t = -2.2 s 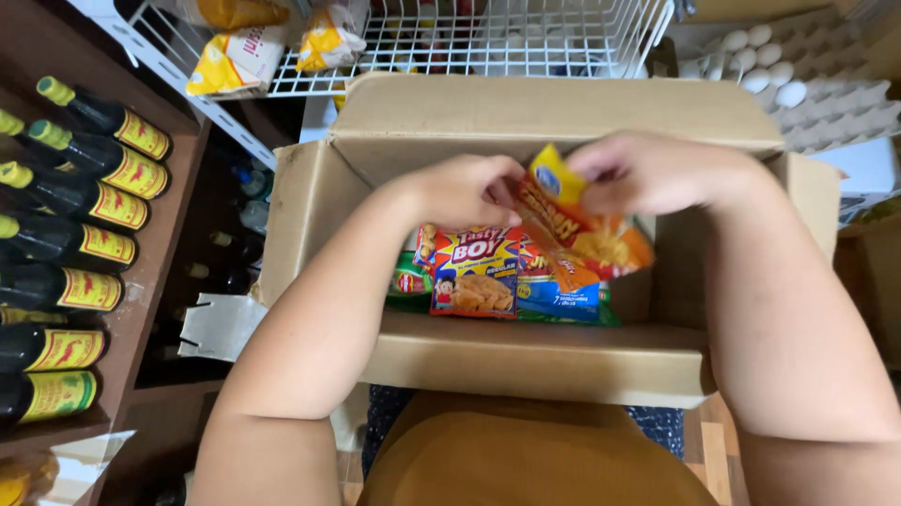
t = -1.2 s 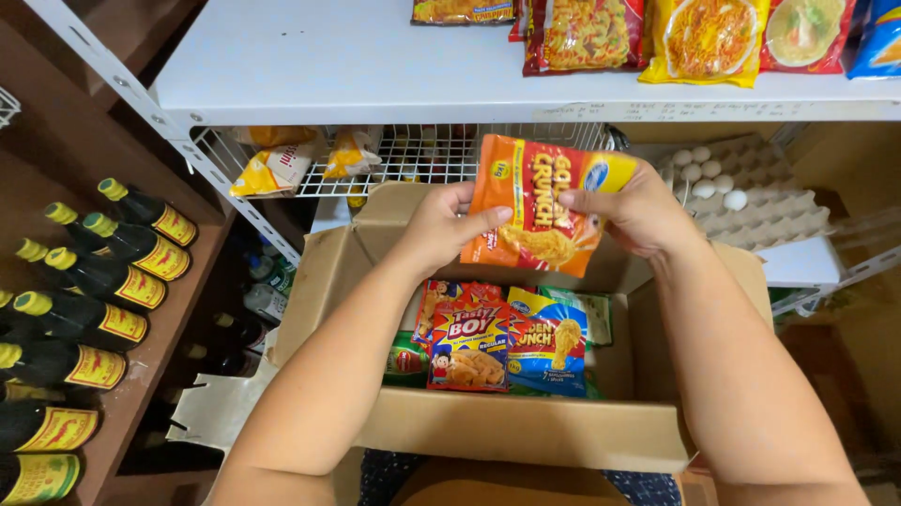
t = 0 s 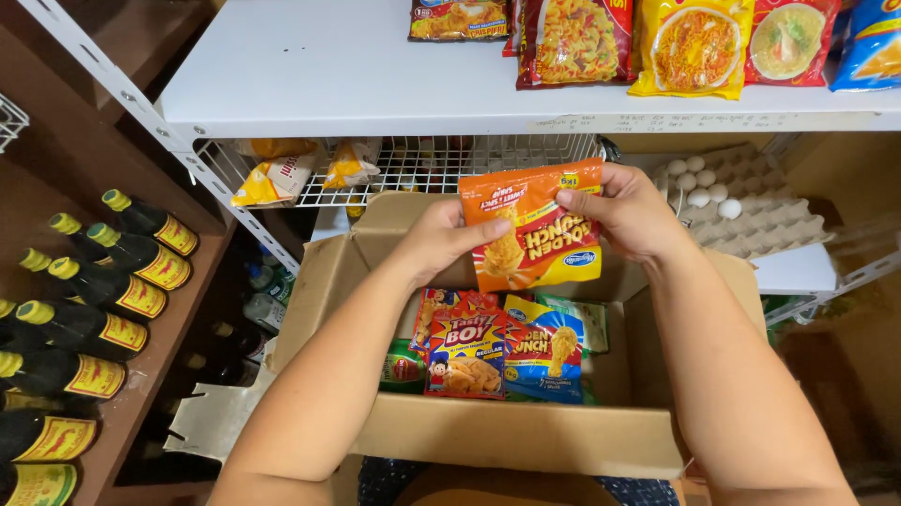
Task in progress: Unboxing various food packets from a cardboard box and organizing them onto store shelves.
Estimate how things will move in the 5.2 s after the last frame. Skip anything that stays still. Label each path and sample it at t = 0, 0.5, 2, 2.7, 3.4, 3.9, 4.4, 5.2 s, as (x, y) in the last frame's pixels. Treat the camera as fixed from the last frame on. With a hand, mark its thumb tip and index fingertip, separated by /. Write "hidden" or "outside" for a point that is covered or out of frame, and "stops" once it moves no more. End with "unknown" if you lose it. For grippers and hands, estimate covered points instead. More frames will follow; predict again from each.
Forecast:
orange Golden Crunch packet: (535, 226) (538, 224) (532, 258) (510, 211) (504, 203) (508, 199) (478, 127) (465, 6)
left hand: (503, 228)/(509, 215) (508, 232)/(508, 219) (502, 259)/(498, 247) (472, 193)/(463, 172) (482, 203)/(479, 192) (478, 199)/(478, 185) (448, 151)/(449, 130) (443, 19)/(430, 8)
right hand: (564, 194)/(556, 185) (559, 193)/(555, 185) (555, 196)/(547, 204) (554, 216)/(539, 191) (552, 205)/(541, 193) (554, 202)/(541, 186) (561, 155)/(553, 133) (457, 66)/(450, 52)

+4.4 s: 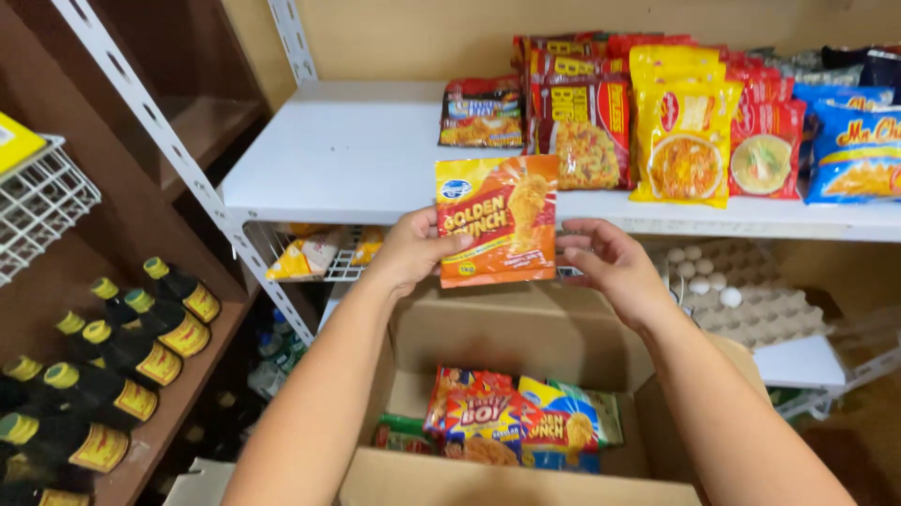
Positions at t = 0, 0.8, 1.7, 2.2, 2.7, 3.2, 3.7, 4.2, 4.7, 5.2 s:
orange Golden Crunch packet: (497, 221) (493, 135) stops
left hand: (470, 239)/(471, 221) (469, 128)/(459, 119) (468, 119)/(460, 111) (446, 132)/(458, 129) (446, 135)/(458, 132) (447, 134)/(457, 130) (448, 135)/(458, 131) (450, 137)/(460, 130) (460, 143)/(477, 136) (459, 141)/(475, 130)
right hand: (571, 249)/(564, 230) (482, 170)/(477, 159) (483, 158)/(490, 151) (484, 161)/(492, 160) (484, 164)/(495, 165) (484, 164)/(492, 168) (483, 164)/(495, 173) (483, 164)/(493, 171) (480, 169)/(498, 160) (484, 171)/(501, 149)

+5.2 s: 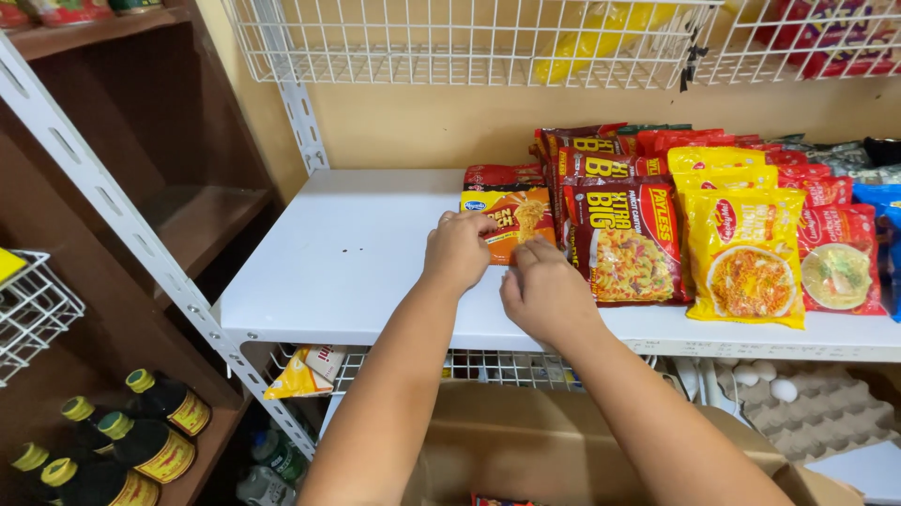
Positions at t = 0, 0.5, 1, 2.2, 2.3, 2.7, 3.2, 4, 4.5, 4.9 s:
orange Golden Crunch packet: (510, 222) (510, 258) stops
blue Golden Crunch packet: hidden outside outside outside outside outside (614, 496) (596, 464) (593, 458) (590, 456)
left hand: (476, 239)/(492, 227) (512, 303)/(535, 284) (589, 485)/(587, 480) outside/(583, 501) outside/(589, 502) outside/(592, 501) (578, 476)/(588, 455) (559, 454)/(569, 429) (552, 441)/(562, 420) (550, 442)/(560, 418)
right hand: (508, 279)/(524, 251) (563, 347)/(550, 321) outside/(578, 505) (644, 484)/(650, 476) (637, 459)/(646, 458) (636, 448)/(646, 446) (671, 394)/(659, 382) (630, 427)/(609, 411) (629, 435)/(608, 410) (634, 459)/(608, 432)

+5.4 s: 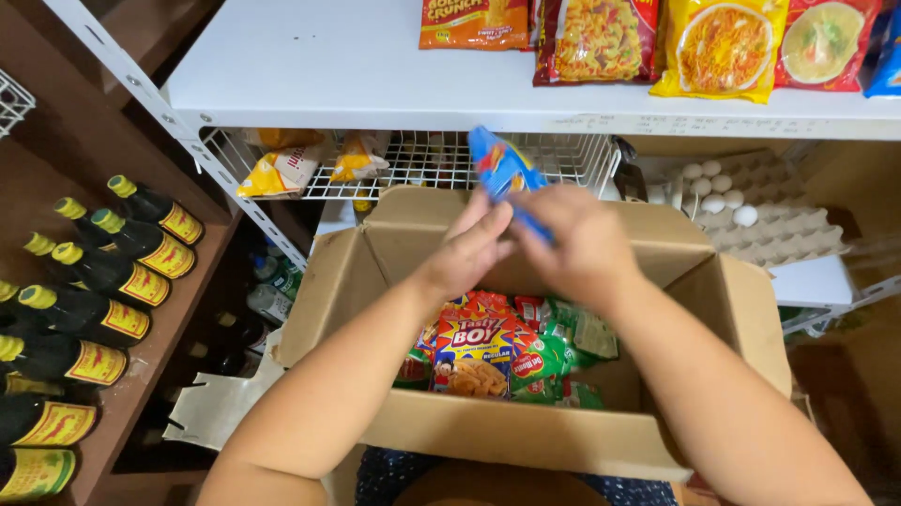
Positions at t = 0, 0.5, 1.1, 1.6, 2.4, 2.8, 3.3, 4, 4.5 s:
blue Golden Crunch packet: (507, 176) (531, 185) (534, 183) (544, 179) (561, 169) (567, 163) (573, 159) stops
left hand: (499, 207)/(512, 168) (493, 192)/(520, 178) (465, 168)/(514, 165) (461, 163)/(514, 155) (493, 187)/(532, 184) (495, 192)/(531, 193) (514, 218)/(534, 206) (517, 243)/(534, 209) (518, 239)/(536, 212)
right hand: (517, 227)/(515, 201) (576, 184)/(582, 139) (590, 184)/(579, 161) (600, 176)/(588, 158) (615, 164)/(606, 145) (622, 156)/(614, 138) (627, 152)/(619, 135) stops

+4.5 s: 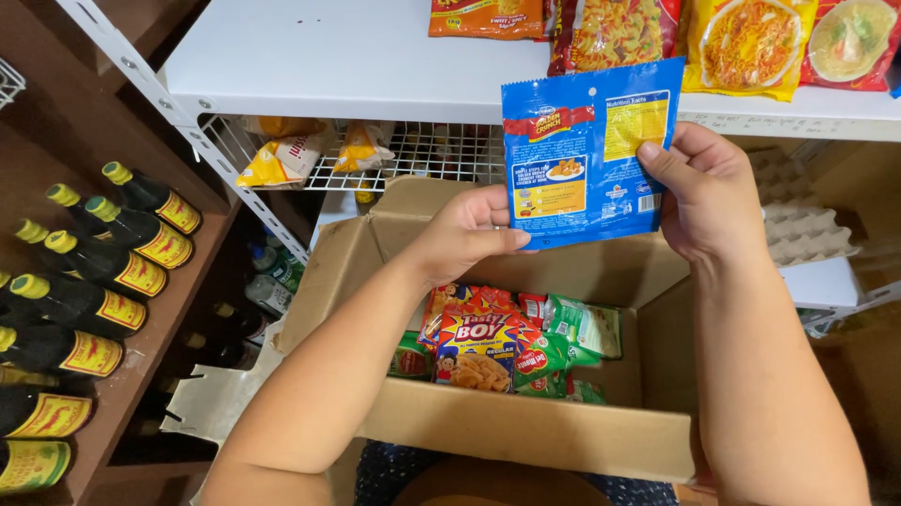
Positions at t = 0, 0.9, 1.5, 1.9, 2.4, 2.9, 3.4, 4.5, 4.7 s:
blue Golden Crunch packet: (590, 155) (589, 155) (588, 156) (586, 156) (583, 158) (583, 157) (580, 159) (586, 145) (593, 134)
left hand: (525, 236)/(544, 208) (522, 237)/(541, 208) (521, 235)/(541, 207) (521, 235)/(543, 206) (520, 236)/(541, 206) (519, 236)/(541, 206) (521, 235)/(540, 207) (510, 192)/(517, 164) (518, 204)/(530, 178)
right hand: (645, 148)/(638, 128) (647, 149)/(640, 129) (647, 150)/(640, 130) (646, 150)/(639, 130) (642, 152)/(636, 133) (643, 151)/(635, 132) (639, 154)/(632, 135) (641, 174)/(590, 148) (659, 163)/(599, 137)

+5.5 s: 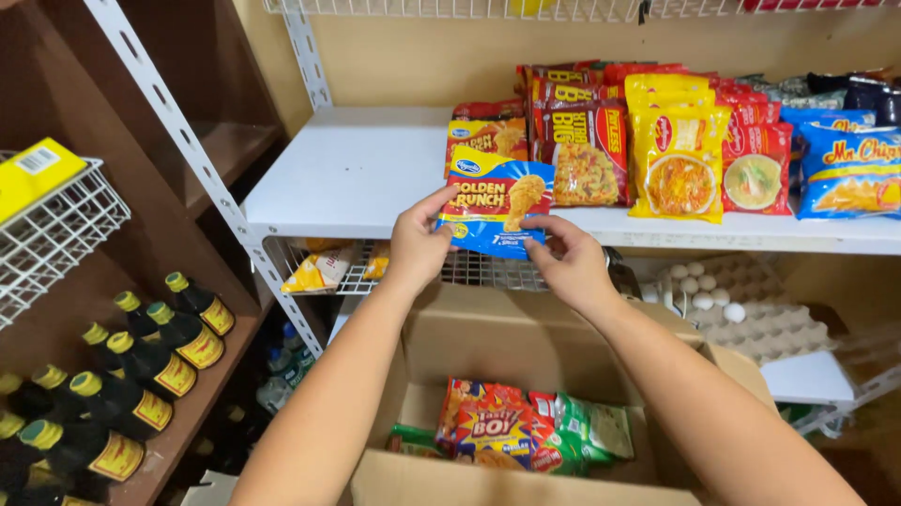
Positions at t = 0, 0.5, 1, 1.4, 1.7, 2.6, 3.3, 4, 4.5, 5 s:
blue Golden Crunch packet: (497, 202) (477, 171) (479, 160) (479, 156) (478, 154) (476, 150) (474, 147) (474, 156) (474, 156) hidden
left hand: (454, 226)/(457, 187) (466, 200)/(448, 169) (476, 206)/(459, 183) (477, 207)/(460, 182) (477, 206)/(458, 181) (496, 183)/(504, 153) (498, 180)/(501, 154) (475, 170)/(485, 127) (509, 361)/(513, 361) (475, 430)/(493, 406)
right hand: (526, 248)/(523, 228) (497, 200)/(497, 187) (485, 202)/(496, 187) (487, 205)/(499, 193) (487, 205)/(500, 192) (495, 208)/(503, 184) (488, 206)/(498, 174) (489, 208)/(494, 168) (528, 327)/(521, 318) (551, 415)/(543, 407)

